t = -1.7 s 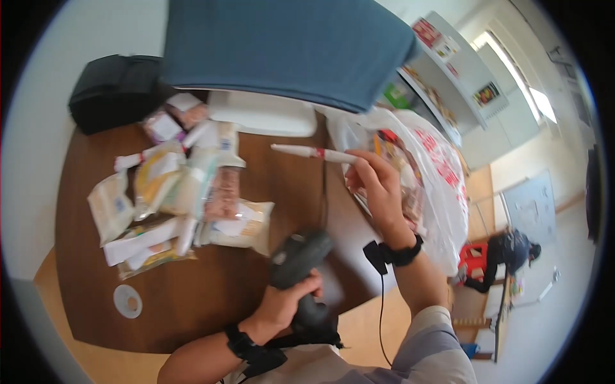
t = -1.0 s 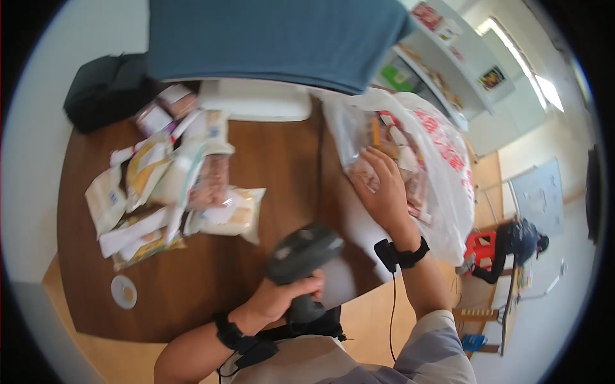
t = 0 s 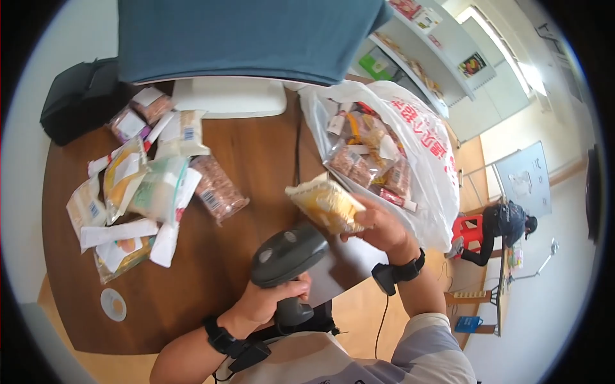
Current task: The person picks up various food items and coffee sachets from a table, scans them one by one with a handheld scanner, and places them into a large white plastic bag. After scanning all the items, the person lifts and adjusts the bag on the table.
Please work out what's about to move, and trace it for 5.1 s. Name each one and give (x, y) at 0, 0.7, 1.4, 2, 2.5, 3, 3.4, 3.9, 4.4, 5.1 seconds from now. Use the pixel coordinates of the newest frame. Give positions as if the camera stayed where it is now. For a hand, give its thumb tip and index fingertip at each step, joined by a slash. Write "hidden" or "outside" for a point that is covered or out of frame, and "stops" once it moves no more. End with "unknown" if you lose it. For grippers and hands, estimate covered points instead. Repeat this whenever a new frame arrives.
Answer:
handheld barcode scanner: (289, 261) (293, 263) (298, 274) (291, 260) (306, 285) (294, 277) (301, 283) (286, 267) (290, 261) (303, 276)
cream packet of yellow cake: (328, 204) (423, 164) hidden hidden hidden hidden hidden hidden hidden hidden
clear packet of brown snack: (218, 189) (218, 189) (224, 181) (386, 165) hidden hidden hidden hidden hidden hidden
green-backed cake packet: (159, 189) (159, 189) (159, 189) (159, 189) (159, 189) (159, 189) (163, 201) (272, 176) (382, 188) (342, 116)
left hand: (304, 286)/(302, 282) (311, 288)/(311, 284) (313, 304)/(318, 294) (305, 283)/(306, 280) (315, 316)/(313, 311) (310, 313)/(306, 310) (315, 314)/(310, 311) (305, 300)/(304, 298) (307, 288)/(307, 282) (312, 302)/(315, 292)
right hand: (353, 220)/(329, 203) (419, 174)/(440, 164) (235, 204)/(232, 158) (388, 181)/(394, 160) (257, 173)/(243, 137) (240, 179)/(225, 164) (195, 213)/(162, 194) (297, 167)/(287, 167) (405, 180)/(392, 184) (364, 148)/(379, 118)

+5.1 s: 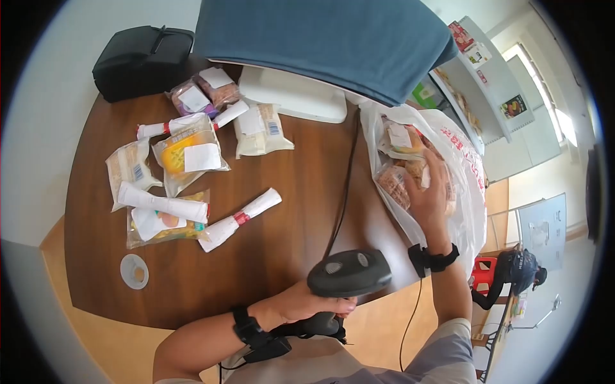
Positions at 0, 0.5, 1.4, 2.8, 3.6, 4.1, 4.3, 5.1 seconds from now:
handheld barcode scanner: (347, 278) (350, 288) (332, 258) (330, 258) (338, 263) (342, 267) (336, 262) (332, 258)
cream packet of yellow cake: (261, 129) (261, 129) (261, 129) (386, 183) hidden hidden hidden hidden
white-wrapped red coffee sachet: (229, 115) (229, 115) (229, 115) (229, 115) (229, 115) (229, 115) (228, 128) (434, 210)
left hand: (351, 304)/(355, 295) (352, 325)/(356, 317) (345, 279)/(343, 277) (343, 281)/(345, 282) (351, 288)/(351, 283) (353, 295)/(353, 287) (349, 286)/(348, 281) (346, 282)/(344, 278)
right hand: (416, 171)/(435, 147) (281, 215)/(277, 199) (459, 205)/(460, 201) (413, 192)/(403, 214) (434, 221)/(449, 205) (282, 151)/(274, 126) (239, 133)/(234, 113) (447, 229)/(447, 219)

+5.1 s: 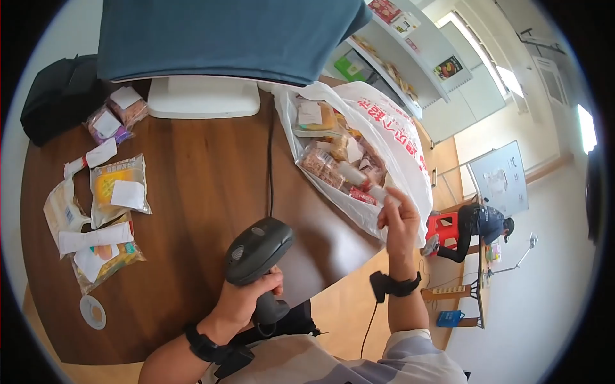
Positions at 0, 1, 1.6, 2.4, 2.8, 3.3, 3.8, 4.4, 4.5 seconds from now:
handheld barcode scanner: (259, 257) (293, 293) (265, 268) (272, 263) (267, 262) (259, 255) (258, 259) (264, 261) (264, 261)
yellow cake packet with white label: (120, 190) (113, 192) (267, 168) (382, 163) hidden hidden hidden hidden hidden
purple packet of brown snack: (106, 126) (106, 126) (106, 126) (106, 126) (106, 126) (103, 127) (233, 139) (395, 182) (398, 171)
left hand: (281, 279)/(278, 276) (297, 328)/(298, 320) (286, 302)/(287, 298) (290, 286)/(288, 282) (288, 284)/(284, 285) (279, 275)/(276, 276) (283, 285)/(281, 283) stops
right hand: (385, 200)/(383, 190) (129, 218)/(109, 163) (291, 176)/(258, 176) (383, 182)/(401, 158) (293, 158)/(288, 135) (130, 138)/(132, 129) (287, 114)/(272, 117) (409, 195)/(406, 202) (405, 188)/(405, 193)

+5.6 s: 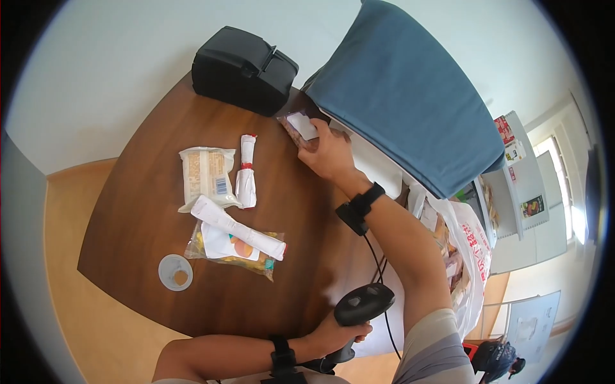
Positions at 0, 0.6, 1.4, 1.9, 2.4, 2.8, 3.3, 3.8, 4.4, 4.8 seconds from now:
handheld barcode scanner: (363, 307) (364, 316) (376, 325) (379, 345) (379, 348) (378, 352) (370, 313) (372, 318) (365, 308) (366, 307)
brown snack packet with white label: (301, 130) (424, 288) hidden hidden hidden hidden hidden hidden hidden hidden
white-wrapped red coffee sachet: (247, 171) (247, 171) (247, 171) (247, 174) (262, 182) (302, 183) (419, 295) (468, 287) hidden hidden
left hand: (370, 329)/(367, 329) (370, 333)/(371, 332) (377, 349)/(377, 345) (365, 374)/(367, 368) (366, 376)/(366, 370) (365, 379)/(367, 374) (372, 334)/(373, 332) (372, 341)/(374, 336) (370, 332)/(366, 330) (371, 331)/(367, 331)
right hand: (299, 150)/(317, 121) (441, 302)/(419, 283) (427, 271)/(434, 254) (259, 213)/(249, 187) (301, 215)/(305, 190) (311, 204)/(316, 198) (431, 310)/(412, 313) (465, 302)/(464, 301) (380, 258)/(379, 240) (267, 249)/(270, 233)

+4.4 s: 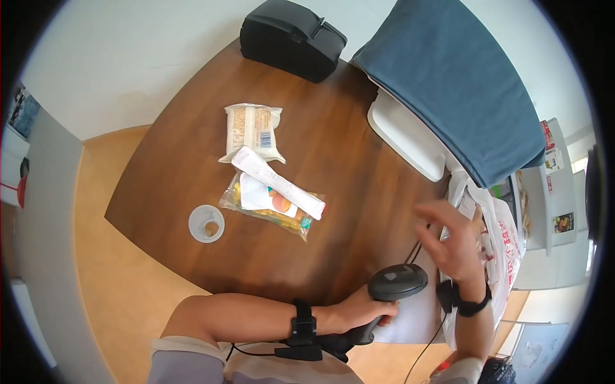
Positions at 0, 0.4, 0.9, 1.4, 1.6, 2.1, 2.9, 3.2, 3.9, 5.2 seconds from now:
handheld barcode scanner: (396, 286) (397, 285) (395, 289) (399, 293) (397, 292) (396, 286) (395, 289) (395, 290) (400, 294) (400, 299)
white-wrapped coffee sachet: (279, 182) (282, 184) (456, 262) (486, 319) (498, 290) hidden hidden hidden hidden hidden
yellow and teal snack bag: (270, 203) (270, 203) (270, 203) (270, 203) (270, 203) (270, 203) (426, 197) (468, 267) (478, 310) (492, 254)
right hand: (420, 229)/(420, 211) (308, 205)/(312, 190) (473, 281)/(463, 276) (486, 326)/(481, 321) (490, 301)/(501, 295) (456, 246)/(460, 220) (437, 217)/(424, 198) (485, 279)/(465, 264) (487, 319)/(483, 311) (492, 268)/(514, 261)

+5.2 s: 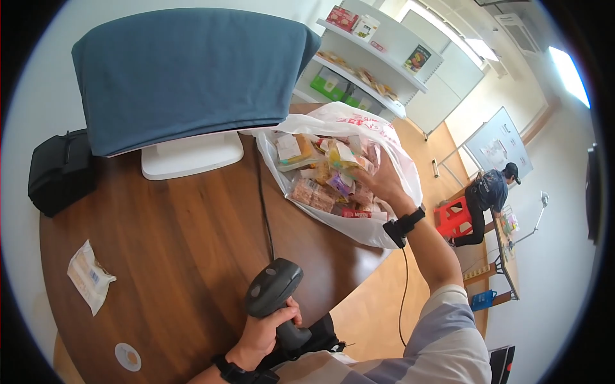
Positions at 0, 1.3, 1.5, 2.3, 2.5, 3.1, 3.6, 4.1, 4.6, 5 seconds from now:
handheld barcode scanner: (275, 292) (268, 282) (263, 291) (279, 293) (274, 290) (263, 278) (268, 229) (271, 223) stops
yellow and teal snack bag: (347, 157) hidden hidden (348, 170) stops
cream packet of yellow cake: (90, 276) (116, 235) (225, 174) (380, 177) (382, 185) (388, 202) (388, 202) hidden hidden hidden
left hand: (294, 308)/(292, 305) (289, 302)/(287, 302) (284, 308)/(284, 308) (295, 312)/(293, 308) (292, 309)/(291, 302) (286, 296)/(281, 278) (293, 238)/(278, 237) (284, 243)/(271, 240) (270, 233)/(260, 216) (280, 168)/(260, 158)
right hand: (354, 170)/(375, 141) (90, 259)/(87, 241) (197, 166)/(180, 167) (386, 191)/(394, 167) (361, 160)/(377, 145) (352, 269)/(359, 244) (345, 293)/(354, 270) (396, 254)/(394, 248) (400, 255)/(396, 256) (410, 219)/(421, 209)

